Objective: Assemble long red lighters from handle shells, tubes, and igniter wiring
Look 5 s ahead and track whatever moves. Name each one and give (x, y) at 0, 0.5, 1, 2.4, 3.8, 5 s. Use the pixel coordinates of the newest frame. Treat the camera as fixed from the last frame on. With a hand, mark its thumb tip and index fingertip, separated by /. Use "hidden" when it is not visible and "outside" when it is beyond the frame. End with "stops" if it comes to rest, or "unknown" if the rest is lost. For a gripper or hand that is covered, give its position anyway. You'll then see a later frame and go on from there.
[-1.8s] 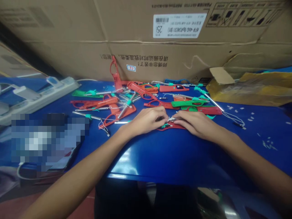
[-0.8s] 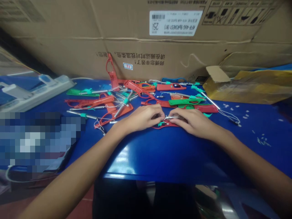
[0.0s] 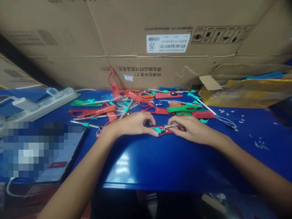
left hand: (159, 135)/(155, 126) (158, 138)/(159, 125) (160, 139)/(162, 127) (159, 138)/(165, 128) (160, 139)/(163, 130) (159, 140)/(161, 130)

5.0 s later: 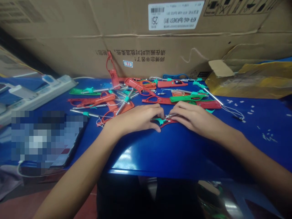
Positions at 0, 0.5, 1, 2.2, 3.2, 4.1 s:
long red lighter body with metal tube: (166, 122) (167, 121) (166, 121) (167, 121) (171, 118) (174, 117)
left hand: (160, 130)/(162, 120) (159, 130)/(163, 121) (160, 129)/(167, 120) (158, 91)/(146, 103) (152, 118)/(153, 120) (155, 116)/(154, 116)
right hand: (174, 118)/(169, 118) (175, 120)/(170, 119) (173, 120)/(166, 120) (177, 123)/(168, 117) (180, 121)/(173, 118) (203, 105)/(200, 105)

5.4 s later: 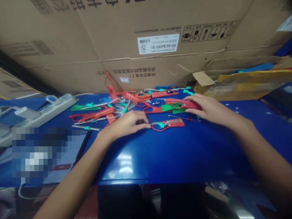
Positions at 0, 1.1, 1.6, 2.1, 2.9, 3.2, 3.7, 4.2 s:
red handle cover shell: (157, 110) (168, 113) (170, 120) (170, 123) (167, 124) stops
left hand: (151, 127)/(149, 127) (152, 113)/(153, 113) (153, 122)/(153, 122) (152, 126)/(150, 124) (151, 129)/(147, 126) (151, 126)/(148, 123) (151, 129)/(147, 126) (150, 127)/(147, 124)
right hand: (185, 110)/(182, 101) (173, 116)/(167, 103) (174, 126)/(171, 118) (173, 128)/(169, 121) (170, 130)/(164, 122) (170, 129)/(165, 122) (169, 131)/(165, 124) (168, 128)/(166, 122)

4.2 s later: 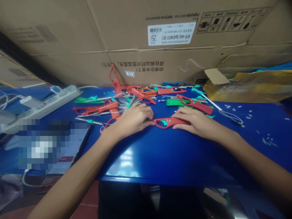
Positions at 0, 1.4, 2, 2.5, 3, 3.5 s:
long red lighter body with metal tube: (169, 123) (165, 115) (165, 113) (189, 91) (166, 111) (167, 112)
red handle cover shell: (172, 122) (170, 115) (170, 113) (192, 98) (172, 115) (173, 115)
left hand: (154, 124)/(151, 121) (154, 113)/(156, 111) (156, 110)/(161, 111) (150, 103)/(152, 94) (143, 89)/(150, 91) (155, 98)/(161, 102)
right hand: (174, 127)/(171, 121) (175, 122)/(175, 115) (177, 118)/(179, 114) (191, 93)/(189, 109) (170, 120)/(183, 131) (169, 119)/(180, 126)

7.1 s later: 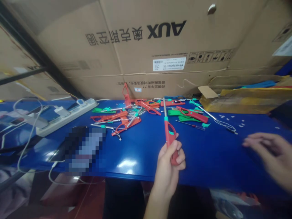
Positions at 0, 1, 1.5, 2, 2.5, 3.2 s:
long red lighter body with metal tube: (170, 136) (162, 133) (164, 134) (157, 136) (152, 137) (154, 135)
red handle cover shell: (172, 144) (164, 139) (166, 141) (161, 141) (158, 141) (160, 138)
thin screwdriver with dark red handle: (194, 126) (194, 126) (194, 126) (194, 126) (194, 126) (195, 138)
left hand: (176, 139)/(179, 137) (169, 138)/(170, 139) (164, 137)/(172, 140) (160, 138)/(167, 134) (157, 138)/(159, 133) (165, 136)/(163, 132)
right hand: (235, 142)/(238, 141) (174, 156)/(173, 160) (173, 158)/(170, 159) (178, 160)/(170, 152) (183, 156)/(181, 138) (200, 145)/(196, 139)

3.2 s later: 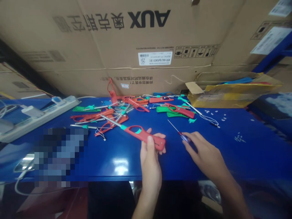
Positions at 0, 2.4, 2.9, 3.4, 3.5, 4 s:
long red lighter body with metal tube: (139, 133) (141, 139) (141, 141) (144, 142) (145, 143) (148, 145)
red handle cover shell: (146, 137) (150, 140) (151, 141) (153, 141) (154, 143) (157, 143)
thin screwdriver with dark red handle: (181, 134) hidden hidden (199, 160) (200, 162) (201, 158)
left hand: (150, 134)/(150, 130) (167, 139)/(163, 135) (167, 139)/(164, 135) (172, 140)/(166, 135) (173, 141)/(166, 135) (174, 142)/(168, 136)

